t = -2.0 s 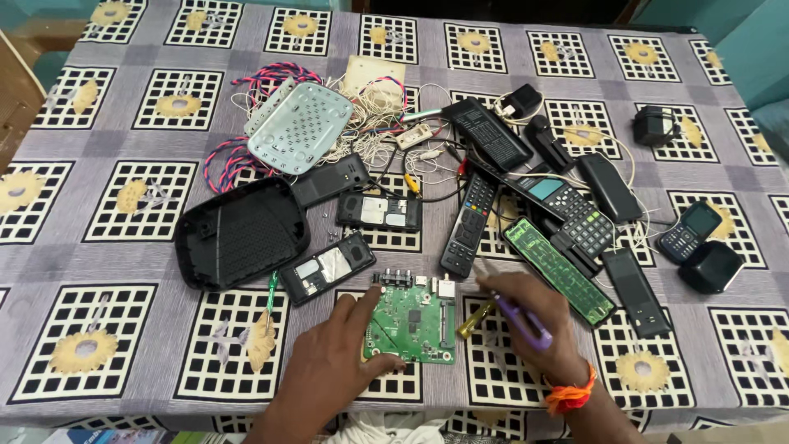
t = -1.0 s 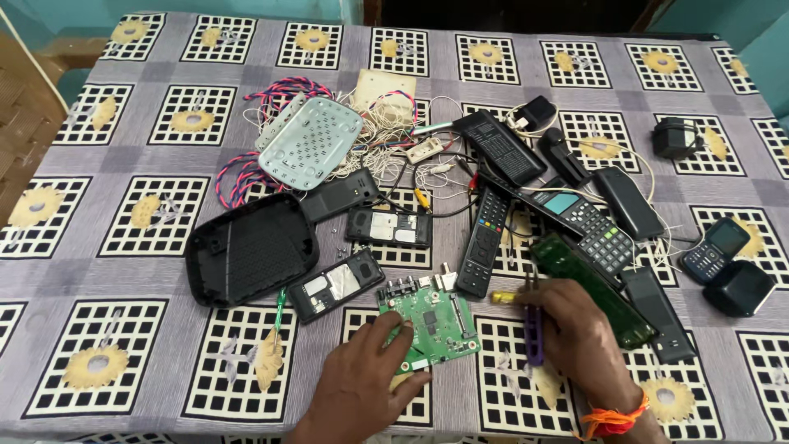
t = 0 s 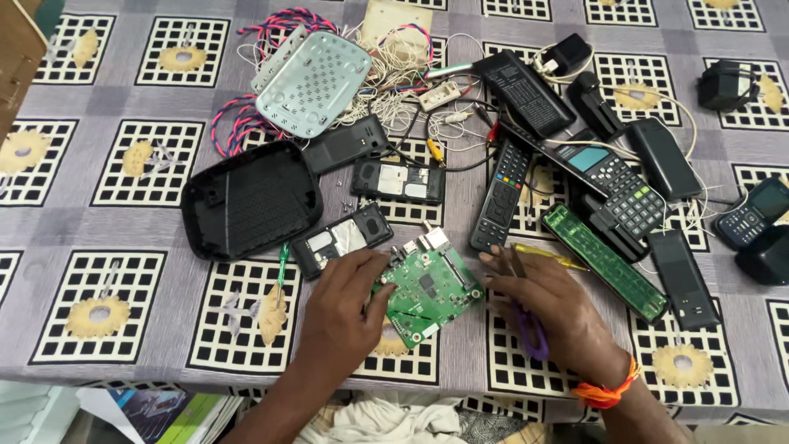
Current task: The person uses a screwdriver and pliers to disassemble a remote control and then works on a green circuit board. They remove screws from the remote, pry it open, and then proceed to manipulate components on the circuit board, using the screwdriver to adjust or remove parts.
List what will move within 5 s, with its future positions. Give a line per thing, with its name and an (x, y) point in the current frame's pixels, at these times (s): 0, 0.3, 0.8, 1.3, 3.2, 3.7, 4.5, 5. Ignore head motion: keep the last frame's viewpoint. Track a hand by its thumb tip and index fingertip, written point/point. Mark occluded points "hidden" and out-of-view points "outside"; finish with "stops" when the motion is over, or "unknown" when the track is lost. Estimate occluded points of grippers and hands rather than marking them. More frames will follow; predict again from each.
square green circuit board: (428, 289) (423, 285) (441, 278) (443, 276) (434, 258) stops
purple-handled snips: (524, 311) (493, 282) (530, 281) (574, 282) (511, 266) (503, 265) (492, 262) (504, 266)
perforated metal plate: (311, 81) (311, 81) (311, 81) (311, 81) (321, 63) (243, 85) (236, 86) (236, 86)
dark remote with coloured buttons: (502, 195) (500, 185) (530, 181) (524, 186) stops
tangle of white wires with switch: (392, 84) (392, 84) (392, 84) (392, 84) (392, 84) (392, 84) (335, 41) (342, 49)
left hand: (387, 288)/(383, 259) (384, 281)/(378, 253) (411, 301)/(389, 278) (415, 294)/(388, 288) (334, 111)/(312, 50) (271, 93)/(247, 46) (306, 65)/(303, 41) (326, 93)/(318, 70)
right hand: (493, 305)/(490, 281) (486, 282)/(465, 259) (528, 254)/(517, 241) (545, 272)/(514, 237) (492, 273)/(490, 252) unknown

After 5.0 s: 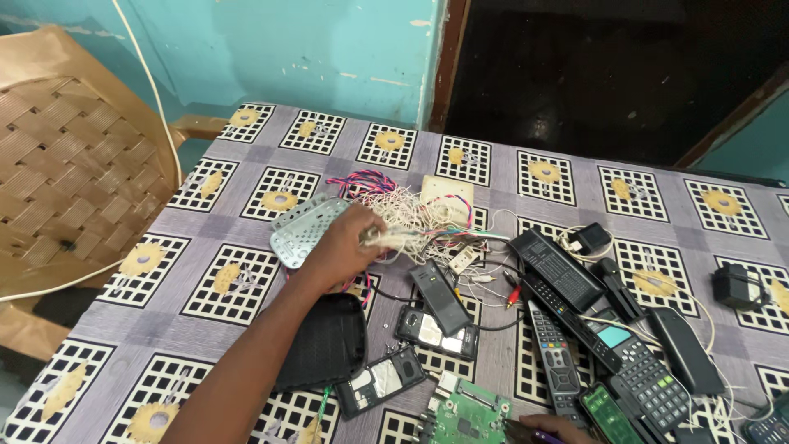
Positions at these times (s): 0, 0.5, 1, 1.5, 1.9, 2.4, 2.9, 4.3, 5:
square green circuit board: (466, 417) (466, 417) (466, 417) (466, 417) (466, 417) outside (470, 440) outside outside
purple-handled snips: (536, 434) (549, 433) (551, 441) outside outside outside outside outside outside
left hand: (383, 251)/(380, 234) (353, 273)/(354, 246) (353, 261)/(359, 230) (431, 228)/(438, 217) (425, 259)/(422, 244) outside/(479, 442) outside/(469, 432) outside/(448, 434) outside/(450, 438)
right hand: (526, 435)/(515, 408) (516, 433)/(520, 411) (518, 439)/(519, 412) outside/(521, 415) outside/(524, 426) outside outside outside/(522, 434) outside/(538, 424)

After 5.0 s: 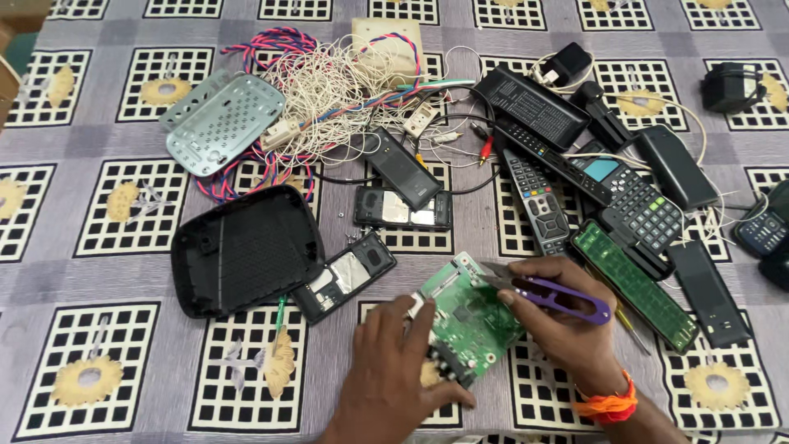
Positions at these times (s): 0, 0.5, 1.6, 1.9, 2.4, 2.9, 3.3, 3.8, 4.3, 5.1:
purple-handled snips: (549, 294) (514, 340) (502, 338) (503, 337) (504, 338) (510, 337) (522, 327) (517, 319) (521, 323) (505, 336)
left hand: (471, 402)/(424, 303) (448, 380)/(429, 324) stops
right hand: (502, 296)/(513, 270) (472, 339)/(482, 314) (464, 332)/(471, 317) (463, 330)/(471, 317) (463, 330)/(471, 319) (469, 337)/(479, 319) (481, 329)/(484, 303) (492, 328)/(495, 294) (500, 328)/(507, 303) (486, 339)/(491, 324)

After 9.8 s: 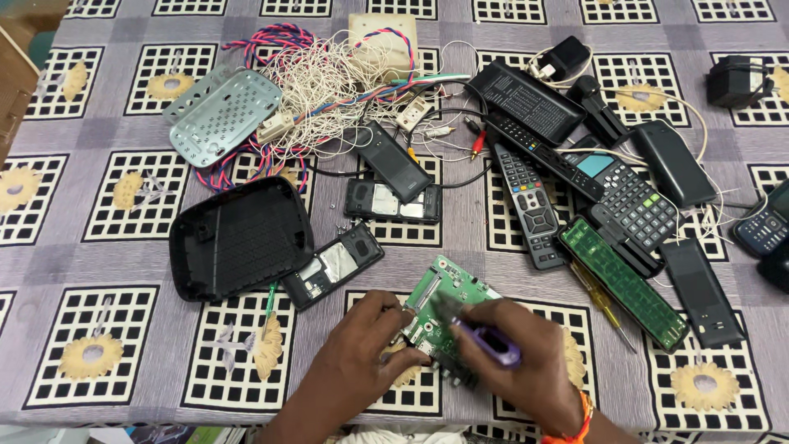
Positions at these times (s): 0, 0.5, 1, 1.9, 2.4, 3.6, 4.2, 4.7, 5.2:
purple-handled snips: (481, 334) (481, 333) (481, 331) (487, 323) (482, 328) (501, 309) (491, 312) (493, 313) (515, 307)
left hand: (426, 361)/(409, 320) (426, 360)/(408, 318) (423, 358)/(407, 320) (420, 360)/(405, 321) (421, 361)/(404, 323) (421, 361)/(407, 317) (423, 361)/(410, 303) (425, 363)/(412, 303) (431, 294)/(420, 287)
right hand: (456, 335)/(467, 317) (457, 333)/(467, 313) (455, 334)/(467, 316) (463, 321)/(474, 304) (458, 327)/(466, 313) (481, 305)/(479, 301) (470, 311)/(465, 292) (473, 309)/(466, 289) (499, 301)/(496, 281)

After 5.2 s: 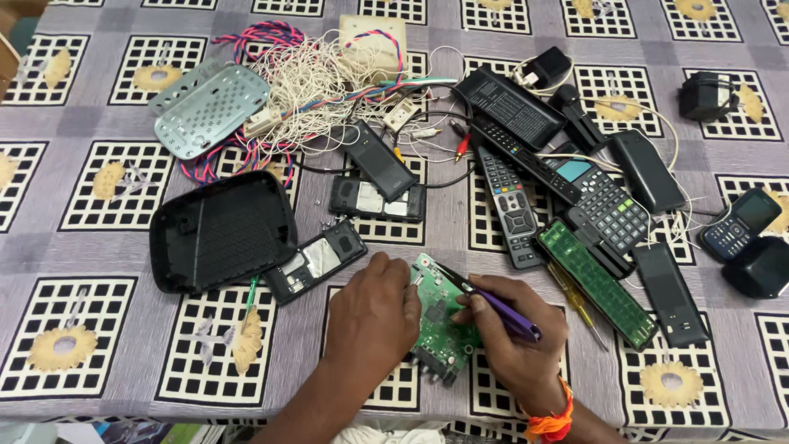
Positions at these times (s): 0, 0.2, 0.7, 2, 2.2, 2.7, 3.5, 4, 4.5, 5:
square green circuit board: (438, 317) (441, 317) (434, 313) (411, 314) stops
purple-handled snips: (493, 307) (494, 303) (472, 279) (461, 243) stops
yellow screwdriver: (576, 302) (576, 302) (576, 302) (535, 313) (466, 277) (465, 293) (462, 310) (460, 313) (449, 326) (449, 326)
left hand: (412, 293)/(401, 285) (412, 292)/(405, 287) (407, 286)/(403, 281) (381, 324)/(378, 284) (380, 323)/(375, 282) (380, 314)/(378, 278) stops
right hand: (477, 300)/(475, 281) (479, 296)/(478, 277) (475, 295)/(470, 259) (507, 342)/(505, 303) (453, 297)/(450, 280) (438, 299)/(424, 279) (436, 307)/(428, 295) (433, 314)/(424, 300) (426, 328)/(411, 312) (428, 329)/(408, 308)

